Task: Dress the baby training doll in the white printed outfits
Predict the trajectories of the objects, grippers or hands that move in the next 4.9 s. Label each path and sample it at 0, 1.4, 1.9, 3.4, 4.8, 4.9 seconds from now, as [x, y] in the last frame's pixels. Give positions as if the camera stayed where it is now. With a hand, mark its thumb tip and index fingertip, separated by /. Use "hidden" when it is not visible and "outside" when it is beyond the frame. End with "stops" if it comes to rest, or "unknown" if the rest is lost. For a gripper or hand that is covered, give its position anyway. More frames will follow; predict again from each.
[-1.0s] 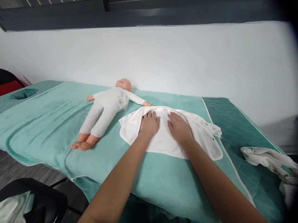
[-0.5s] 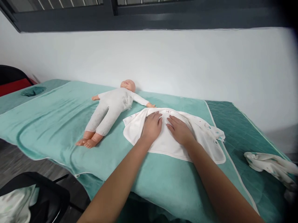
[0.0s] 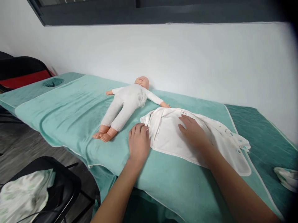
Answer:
left hand: [146, 131]/[147, 129] [139, 114]/[145, 109] [155, 120]/[157, 119] [153, 128]/[155, 128] [138, 131]/[144, 125] [139, 131]/[144, 124]
right hand: [180, 124]/[178, 118] [179, 118]/[177, 113] [176, 115]/[176, 114] [177, 111]/[175, 107] [163, 109]/[160, 108] [162, 109]/[159, 108]

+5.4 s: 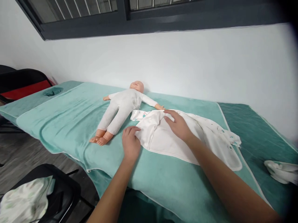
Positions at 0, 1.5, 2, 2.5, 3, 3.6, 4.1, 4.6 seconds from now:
baby training doll: [125, 103] [125, 103] [125, 103] [130, 100] [182, 118] [185, 129] [190, 132] [196, 135]
white printed baby shirt: [182, 136] [182, 137] [164, 134] [164, 134] [164, 134] [183, 141] [167, 137] hidden
left hand: [133, 137]/[141, 130] [138, 132]/[140, 126] [105, 113]/[107, 111] [116, 102]/[122, 101] [175, 126]/[172, 119] [159, 120]/[159, 117] [152, 114]/[152, 116] unknown
right hand: [166, 116]/[164, 112] [191, 117]/[190, 111] [138, 90]/[147, 89] [137, 83]/[144, 86] [188, 95]/[193, 95] [163, 107]/[163, 101] [161, 111]/[162, 108] [163, 115]/[168, 114]

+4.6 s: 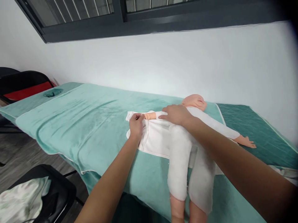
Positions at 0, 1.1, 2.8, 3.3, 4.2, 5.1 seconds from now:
baby training doll: [193, 138] [189, 130] [185, 129] [185, 129] [185, 129] [179, 137]
white printed baby shirt: hidden [160, 136] [199, 142] [201, 141] [194, 138] [194, 138]
right hand: [159, 116]/[164, 116] [217, 122]/[213, 121] unknown

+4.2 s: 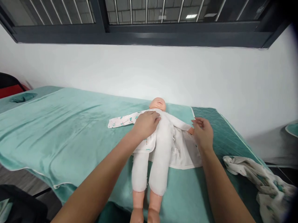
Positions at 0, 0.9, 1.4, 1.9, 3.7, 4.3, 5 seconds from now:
baby training doll: [158, 132] [157, 139] [157, 140] [153, 125] [152, 139] stops
white printed baby shirt: [170, 139] [173, 140] [173, 141] [173, 138] [155, 126] [145, 129] [150, 133]
left hand: [159, 116]/[160, 118] [181, 121]/[186, 116] [179, 124]/[182, 121] [174, 125]/[174, 124] [154, 107]/[157, 106] [128, 155]/[131, 149] [125, 156]/[126, 155]
right hand: [195, 122]/[195, 118] [210, 124]/[208, 126] [193, 128]/[194, 130] [216, 123]/[215, 126] [163, 149]/[164, 126] [157, 137]/[151, 126] [173, 159]/[173, 147]

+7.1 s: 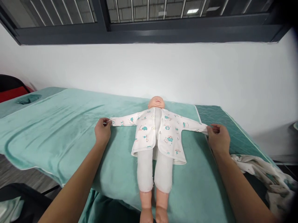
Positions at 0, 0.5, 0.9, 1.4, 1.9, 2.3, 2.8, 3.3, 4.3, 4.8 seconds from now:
baby training doll: [157, 139] [157, 139] [157, 139] [157, 139] [158, 135] [165, 125] [167, 126] [166, 125] [165, 121] [165, 121]
white printed baby shirt: [157, 133] [157, 132] [157, 132] [157, 132] [158, 130] [165, 121] stops
left hand: [111, 122]/[110, 120] [111, 121]/[110, 121] [109, 121]/[109, 120] [126, 125]/[127, 126] [143, 123]/[147, 125] [153, 114]/[155, 114] [152, 114]/[154, 112] [152, 117]/[150, 115] [127, 121]/[125, 123] [132, 126]/[128, 123]
right hand: [208, 127]/[210, 125] [204, 128]/[206, 127] [207, 131]/[206, 126] [200, 129]/[198, 127] [174, 127]/[174, 127] [181, 118]/[182, 118] [182, 118]/[186, 122] [183, 122]/[187, 120] [209, 135]/[207, 137] [235, 158]/[235, 152]

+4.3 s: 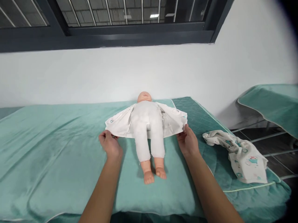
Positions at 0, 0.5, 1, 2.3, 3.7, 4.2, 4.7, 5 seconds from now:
white printed baby pants: [242, 155] [242, 155] [220, 161] [156, 175] [153, 177] [153, 187] [156, 183] [155, 171]
left hand: [109, 130]/[108, 132] [115, 133]/[111, 132] [165, 148]/[165, 138] unknown
right hand: [185, 124]/[184, 126] [206, 137]/[205, 132] [196, 146]/[197, 141] unknown

